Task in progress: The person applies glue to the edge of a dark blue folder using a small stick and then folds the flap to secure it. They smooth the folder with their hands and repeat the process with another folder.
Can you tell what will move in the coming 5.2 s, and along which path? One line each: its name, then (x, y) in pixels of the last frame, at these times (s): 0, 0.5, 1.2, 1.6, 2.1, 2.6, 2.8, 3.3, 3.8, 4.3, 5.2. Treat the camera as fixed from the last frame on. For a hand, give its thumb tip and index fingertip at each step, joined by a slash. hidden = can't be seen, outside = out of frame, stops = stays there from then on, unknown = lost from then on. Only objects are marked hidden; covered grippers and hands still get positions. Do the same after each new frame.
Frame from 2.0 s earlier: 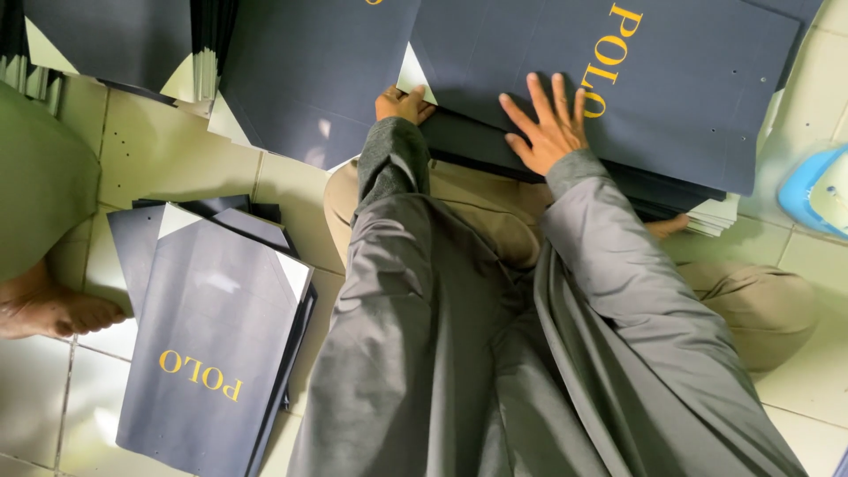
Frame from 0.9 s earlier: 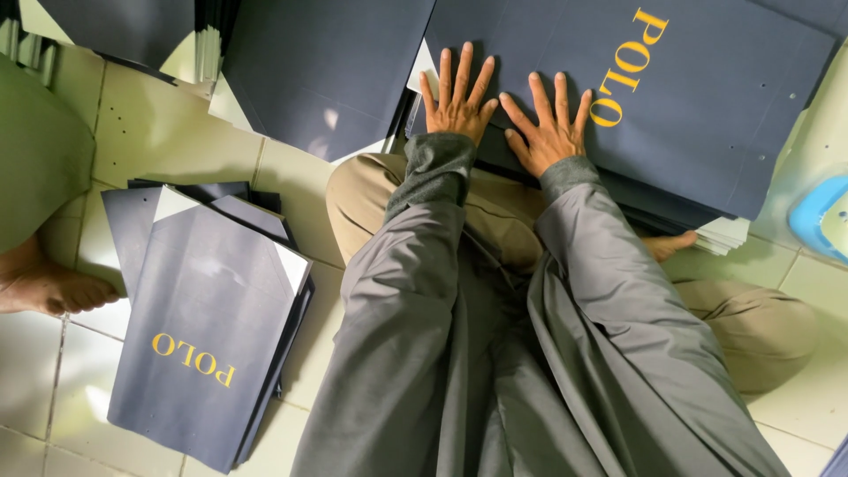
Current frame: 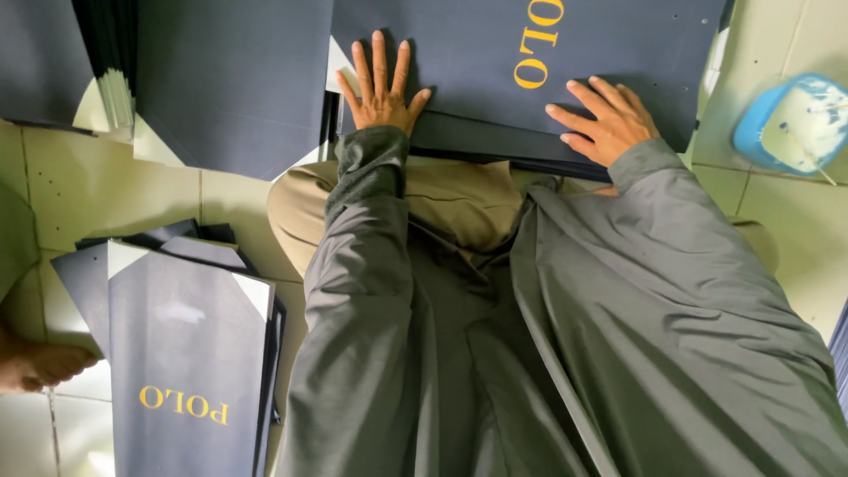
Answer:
dark blue POLO folder: (530, 46) (533, 41) (537, 32) (524, 25) (523, 18) (524, 26) (523, 26) (511, 20) (514, 18) (517, 21) (456, 108)
left hand: (431, 90)/(405, 45) (507, 133)/(513, 96) (519, 106)/(533, 98) (539, 119)/(545, 77) (552, 103)/(546, 59) (549, 105)/(547, 64) (514, 95)/(512, 56) (415, 65)/(383, 24) (390, 57)/(360, 18) (392, 58)/(345, 17) (303, 191)/(305, 187)
right hand: (564, 132)/(550, 110) (583, 138)/(578, 116) (604, 115)/(591, 112) (592, 121)/(568, 113) (579, 115)/(566, 104) (592, 114)/(606, 75) (610, 114)/(629, 78) (473, 102)/(490, 55) (507, 105)/(522, 63) (592, 109)/(629, 72) (572, 190)/(598, 180)

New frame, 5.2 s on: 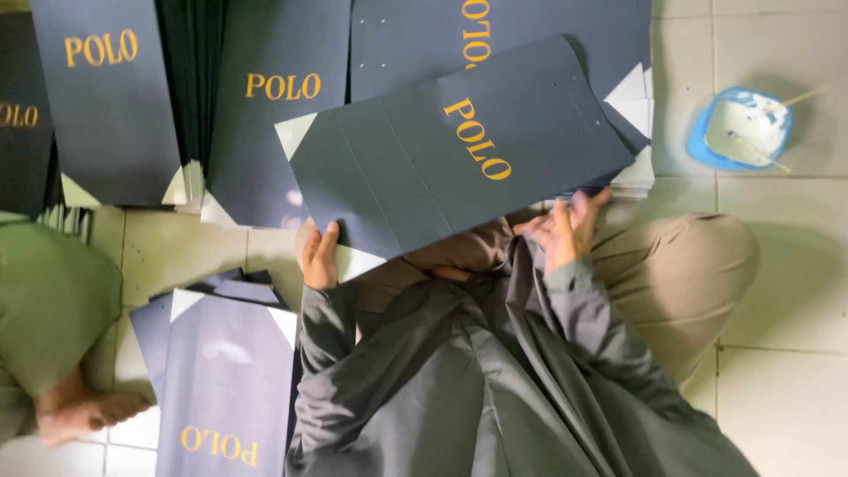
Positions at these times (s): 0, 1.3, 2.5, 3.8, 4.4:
dark blue POLO folder: (450, 148) (242, 97) (269, 82) (242, 130) (242, 130)
dark blue POLO folder: (497, 27) (497, 27) (497, 27) (491, 89) (461, 103)
left hand: (334, 224)/(336, 223) (295, 218)/(263, 227) (285, 207)/(286, 220) (349, 160)/(353, 149) (376, 182)/(392, 187)
right hand: (560, 201)/(581, 190) (306, 168)/(322, 137) (512, 151)/(508, 130) (583, 115)/(577, 98) (582, 230)/(561, 211)

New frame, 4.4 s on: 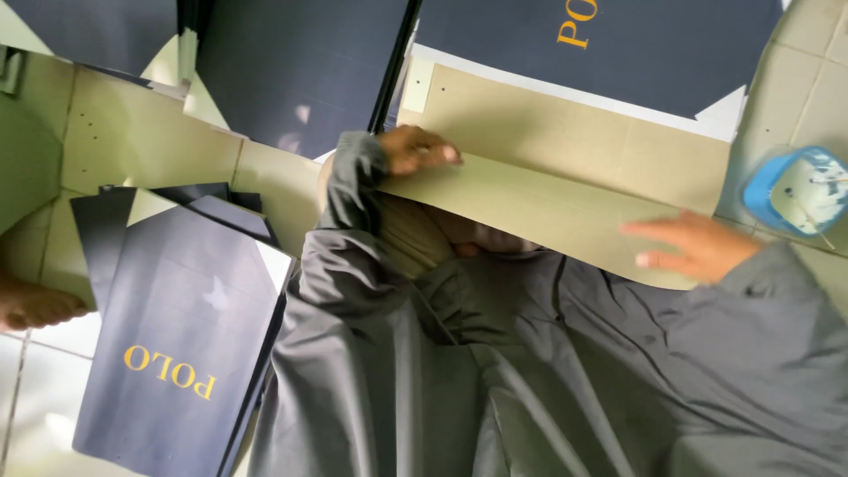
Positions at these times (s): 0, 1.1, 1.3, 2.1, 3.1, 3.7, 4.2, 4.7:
dark blue POLO folder: (576, 86) (592, 93) (594, 91) (573, 102) (575, 84) (579, 83) (580, 82) (593, 89)
small wooden glue stick: hidden hidden hidden hidden outside (829, 179) outside (730, 126)
left hand: (450, 148)/(456, 153) (439, 104)/(440, 52) (438, 103)/(442, 52) (441, 73)/(437, 64) (486, 116)/(454, 46) (483, 174)/(497, 97) (486, 168)/(500, 96) (493, 159)/(505, 113)
right hand: (639, 257)/(619, 229) (566, 107)/(562, 84) (567, 105)/(564, 83) (751, 171)/(759, 151) outside/(847, 179) (822, 173)/(818, 173) outside (716, 4)/outside

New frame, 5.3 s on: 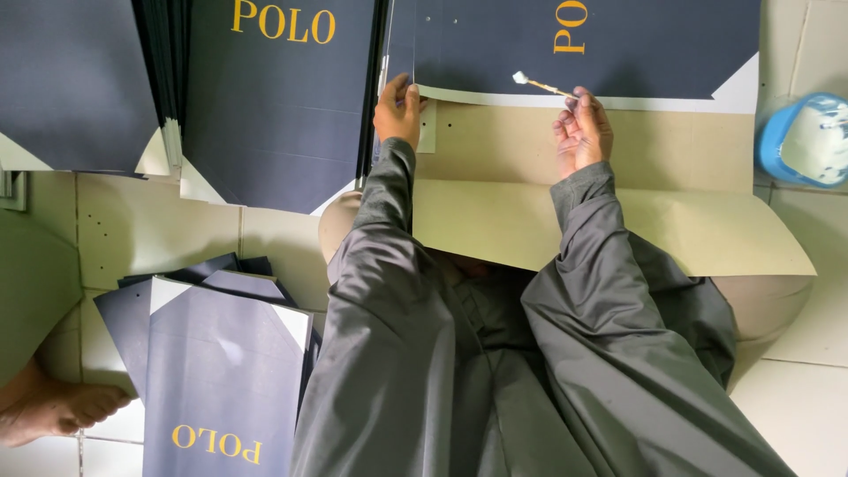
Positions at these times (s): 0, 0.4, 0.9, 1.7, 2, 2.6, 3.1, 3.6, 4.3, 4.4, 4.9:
small wooden glue stick: (547, 87) (483, 89) (497, 91) (487, 80) (447, 76) (444, 71) (451, 70) (458, 70) (446, 67) stops
left hand: (412, 87)/(406, 76) (418, 92)/(422, 89) (415, 90)/(419, 89) (418, 93)/(424, 83) (417, 94)/(425, 85) (416, 93)/(424, 83) (411, 98)/(425, 81) (394, 85)/(419, 70) stops
right hand: (582, 96)/(579, 91) (519, 86)/(514, 83) (531, 87)/(526, 83) (519, 70)/(514, 68) (476, 65)/(470, 62) (472, 59)/(466, 57) (481, 57)/(475, 55) (488, 58)/(482, 55) (474, 55)/(468, 52) (466, 55)/(459, 51) (473, 55)/(466, 52)

